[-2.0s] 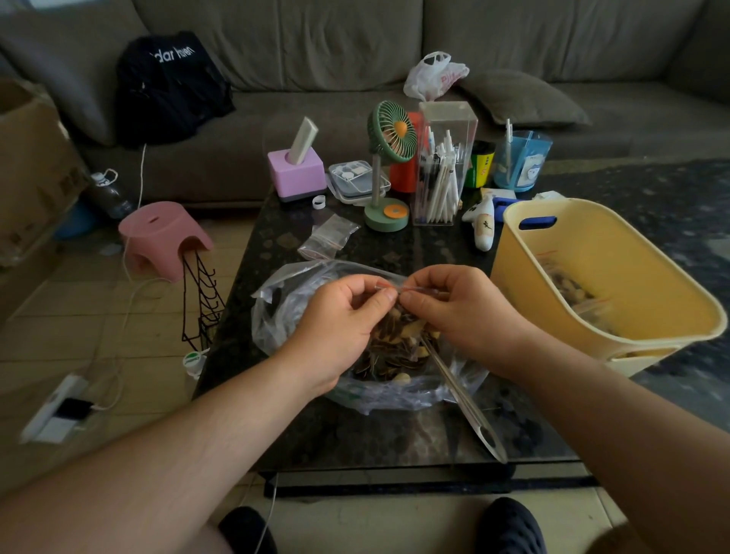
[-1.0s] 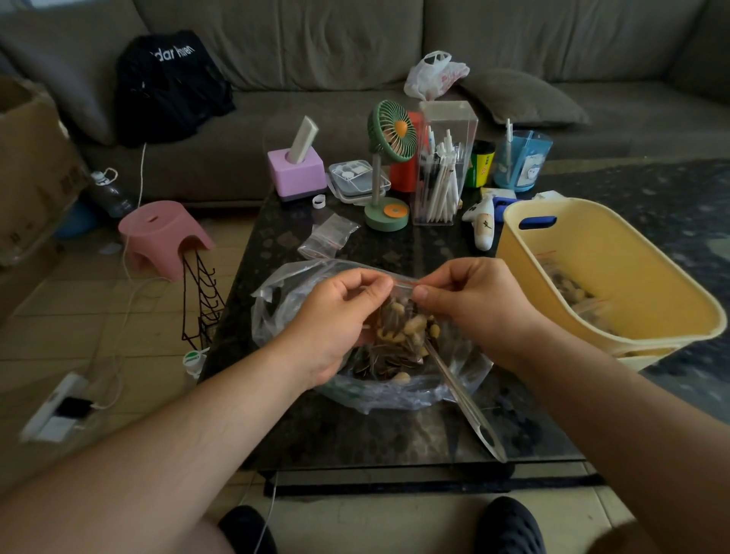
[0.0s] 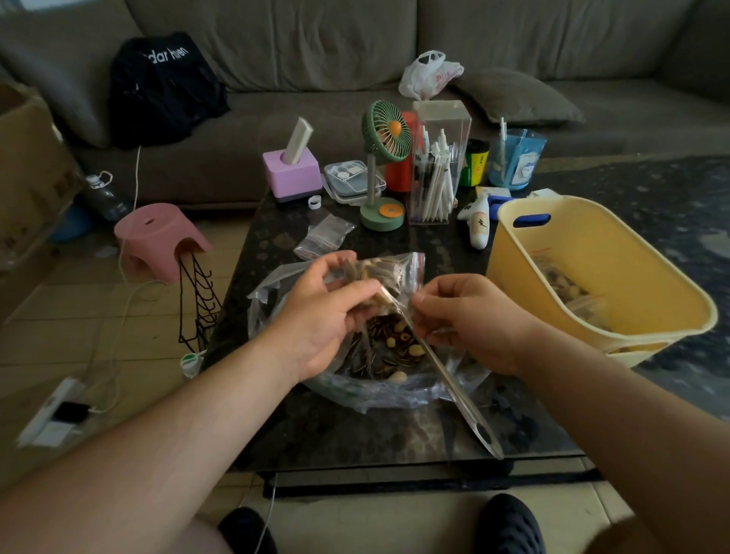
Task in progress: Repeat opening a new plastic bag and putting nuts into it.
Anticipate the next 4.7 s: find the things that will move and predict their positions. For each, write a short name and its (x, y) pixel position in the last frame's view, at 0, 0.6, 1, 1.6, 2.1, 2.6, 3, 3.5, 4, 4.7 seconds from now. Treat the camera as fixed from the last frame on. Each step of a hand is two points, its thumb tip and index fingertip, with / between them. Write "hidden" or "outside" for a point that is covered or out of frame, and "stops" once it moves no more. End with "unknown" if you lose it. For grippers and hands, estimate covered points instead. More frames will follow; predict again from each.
small clear zip bag: (386, 282) (376, 287) (390, 309) (388, 310) (401, 296) (476, 203) (562, 158) (587, 234) (566, 273) (563, 278)
yellow plastic basket: (595, 281) (595, 281) (595, 281) (595, 281) (595, 281) (595, 281) (595, 281) (582, 296) (632, 296) (606, 297)
left hand: (374, 287)/(363, 260) (364, 277)/(364, 249) (379, 287)/(387, 281) (370, 273)/(383, 280) (398, 300)/(401, 281) (451, 193)/(453, 180) (562, 181)/(554, 161) (524, 247)/(518, 253) (564, 255)/(553, 253) (552, 257)/(543, 258)
right hand: (413, 300)/(410, 310) (411, 301)/(409, 305) (398, 292)/(396, 297) (411, 268)/(394, 281) (411, 273)/(398, 291) (507, 182)/(494, 186) (589, 158)/(562, 167) (594, 206)/(591, 202) (586, 255)/(577, 241) (591, 277)/(573, 269)

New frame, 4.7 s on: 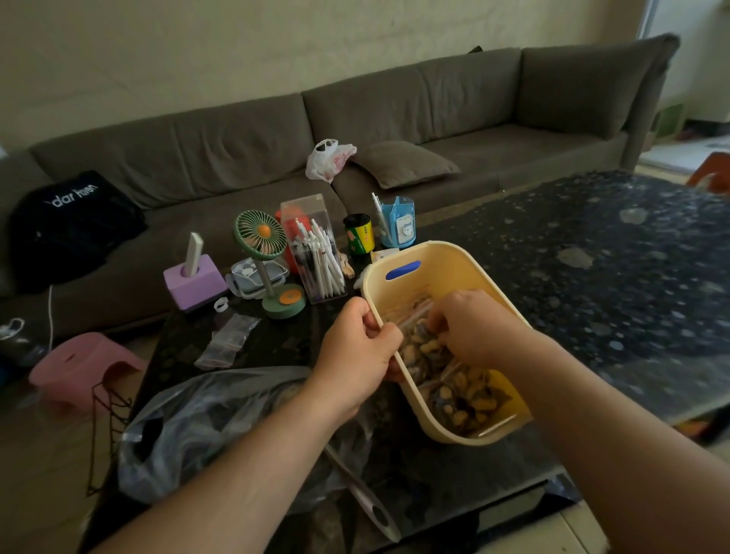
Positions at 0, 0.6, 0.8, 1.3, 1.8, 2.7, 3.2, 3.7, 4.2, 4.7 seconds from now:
small clear zip bag: (226, 343) (226, 343) (226, 343) (231, 340) (236, 345) (254, 385) stops
left hand: (391, 324)/(382, 328) (379, 323)/(377, 325) (364, 334)/(381, 326) (209, 352)/(219, 334) (226, 339)/(234, 338) (252, 411)/(260, 398) (251, 410)/(256, 401) (240, 398)/(241, 397) (239, 399)/(232, 399) (250, 419)/(239, 404)
right hand: (439, 329)/(426, 324) (397, 316)/(380, 315) (358, 325)/(339, 318) (264, 389)/(241, 390) (271, 385)/(253, 388) (239, 396)/(223, 395) (226, 400)/(228, 420) (254, 370)/(251, 379) (257, 382)/(259, 397) (247, 396)/(244, 399)

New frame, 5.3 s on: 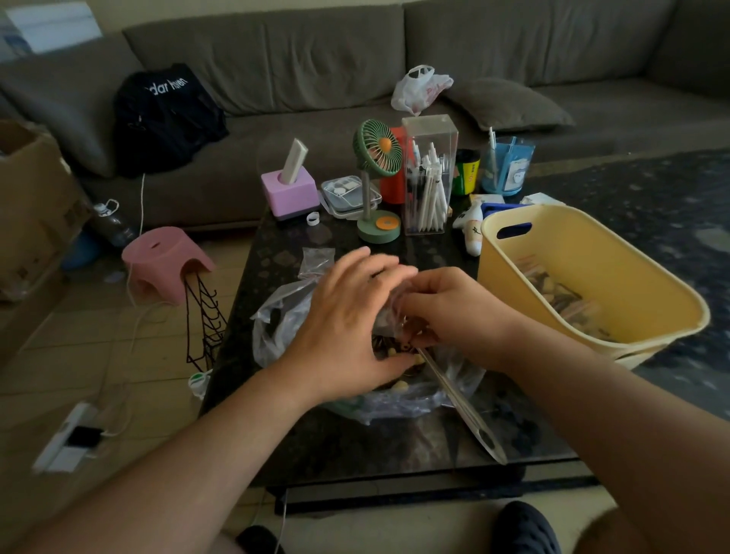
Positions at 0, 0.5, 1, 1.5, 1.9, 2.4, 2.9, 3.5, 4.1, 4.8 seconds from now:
small clear zip bag: (394, 311) (384, 316) (382, 319) (393, 319) (388, 314) (384, 315) (386, 316) (373, 304) (372, 296) (376, 297)
left hand: (414, 352)/(408, 269) (412, 350)/(395, 286) (416, 354)/(395, 288) (427, 347)/(399, 272) (418, 342)/(395, 272) (418, 338)/(395, 274) (415, 339)/(392, 279) (396, 320)/(370, 266) (398, 311)/(367, 258) (399, 320)/(374, 256)
right hand: (401, 308)/(391, 315) (409, 319)/(399, 308) (406, 328)/(396, 324) (397, 315)/(386, 312) (400, 297)/(396, 308) (397, 290)/(394, 308) (399, 295)/(399, 286) (381, 302)/(382, 314) (386, 291)/(370, 297) (384, 291)/(377, 295)

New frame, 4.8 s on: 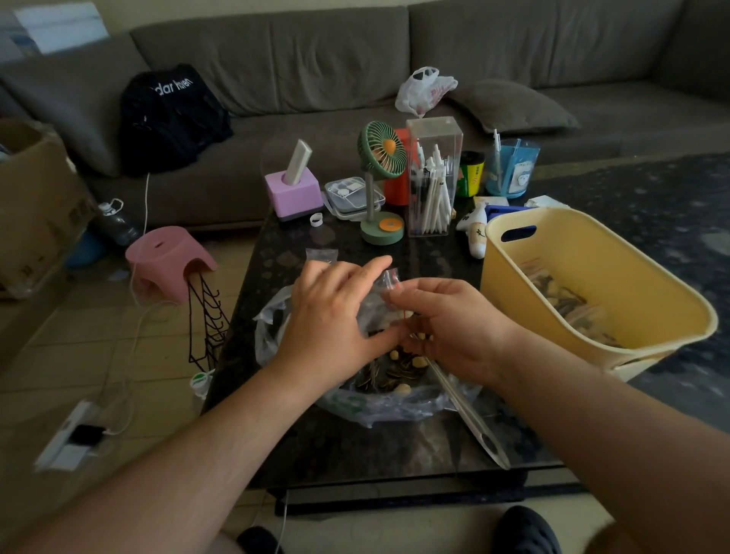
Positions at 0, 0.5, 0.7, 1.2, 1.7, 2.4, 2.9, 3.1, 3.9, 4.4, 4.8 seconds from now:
small clear zip bag: (380, 299) (379, 300) (376, 301) (376, 302) (358, 328) (365, 320) (373, 312) (377, 317) (369, 312) (372, 321) (377, 322)
long metal spoon: (453, 393) (453, 393) (453, 393) (453, 393) (444, 381) (444, 284) (438, 287) (445, 285) (467, 289) (479, 266) (486, 233)
left hand: (403, 323)/(378, 258) (405, 320)/(377, 265) (400, 318)/(375, 267) (399, 315)/(377, 265) (377, 355)/(376, 306) (392, 338)/(379, 305) (399, 321)/(395, 295) (410, 330)/(400, 312) (395, 328)/(387, 303) (395, 344)/(385, 286) (402, 345)/(388, 292)
right hand: (388, 293)/(380, 298) (395, 284)/(381, 298) (398, 294)/(384, 298) (385, 299)/(379, 301) (441, 356)/(418, 358) (430, 288)/(418, 283) (424, 296)/(430, 325) (432, 292)/(436, 316) (444, 299)/(437, 310) (458, 274)/(450, 290) (459, 242)/(454, 263)

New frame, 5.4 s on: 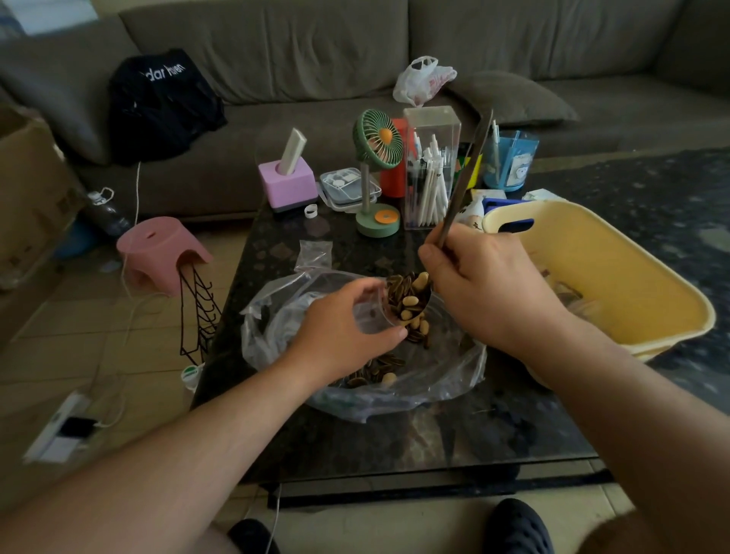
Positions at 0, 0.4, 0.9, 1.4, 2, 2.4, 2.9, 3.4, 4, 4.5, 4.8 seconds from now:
small clear zip bag: (372, 312) (373, 312) (374, 312) (374, 314) (374, 314) (373, 313) (373, 314) (370, 312) (363, 311) (366, 334) (350, 317)
long metal spoon: (448, 223) (453, 222) (451, 224) (445, 227) (441, 230) (436, 230) (431, 236) (419, 245) (447, 230) (451, 271) (445, 268)
left hand: (405, 329)/(386, 281) (401, 331)/(388, 283) (402, 334)/(391, 289) (401, 332)/(391, 293) (399, 331)/(388, 296) (397, 328)/(383, 289) (398, 330)/(385, 293) (396, 328)/(381, 296) (390, 322)/(370, 293) (382, 320)/(380, 303) (375, 329)/(357, 270)
right hand: (426, 244)/(427, 257) (429, 243)/(428, 257) (429, 243)/(430, 257) (425, 247)/(427, 258) (420, 249)/(422, 258) (416, 252)/(417, 258) (410, 253)/(411, 255) (405, 257)/(407, 261) (425, 242)/(419, 245) (431, 291)/(432, 300) (427, 289)/(431, 299)

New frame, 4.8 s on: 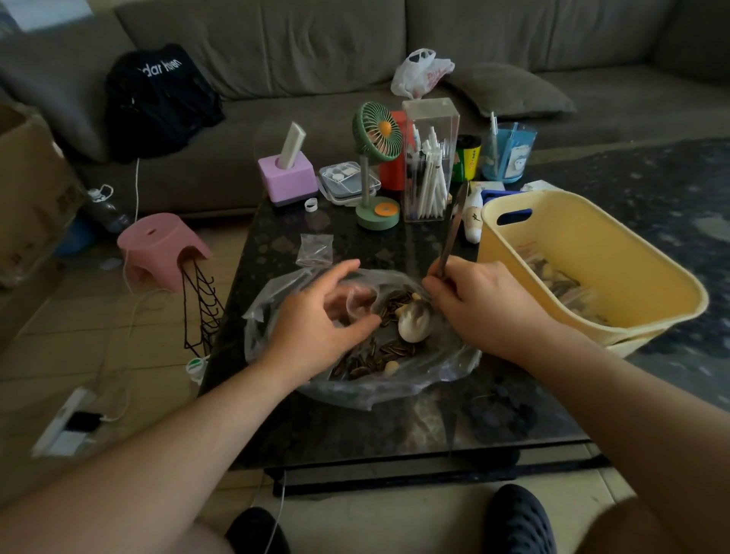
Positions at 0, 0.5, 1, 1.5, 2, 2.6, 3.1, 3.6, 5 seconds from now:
small clear zip bag: (352, 306) (338, 338) (380, 289) (356, 299) (339, 337) (355, 301) (330, 330) (317, 315) (330, 289)
long metal spoon: (445, 257) (429, 273) (455, 257) (417, 278) (408, 282) (450, 260) (406, 289) (404, 291) (459, 252)
large clear plastic bag of nuts: (362, 338) (360, 340) (363, 337) (358, 335) (355, 342) (359, 343) (354, 342) (342, 343) (369, 342)
left hand: (378, 318)/(359, 261) (350, 311)/(351, 290) (395, 282)/(388, 252) (371, 294)/(376, 267) (349, 355)/(349, 313) (374, 316)/(363, 265) (344, 348)/(341, 314) (333, 328)/(331, 302) (349, 324)/(351, 275)
right hand: (428, 278)/(432, 288) (415, 286)/(430, 303) (431, 280)/(433, 296) (401, 299)/(404, 306) (394, 297)/(401, 312) (424, 279)/(430, 296) (395, 306)/(408, 317) (390, 303)/(396, 313) (435, 265)/(432, 280)

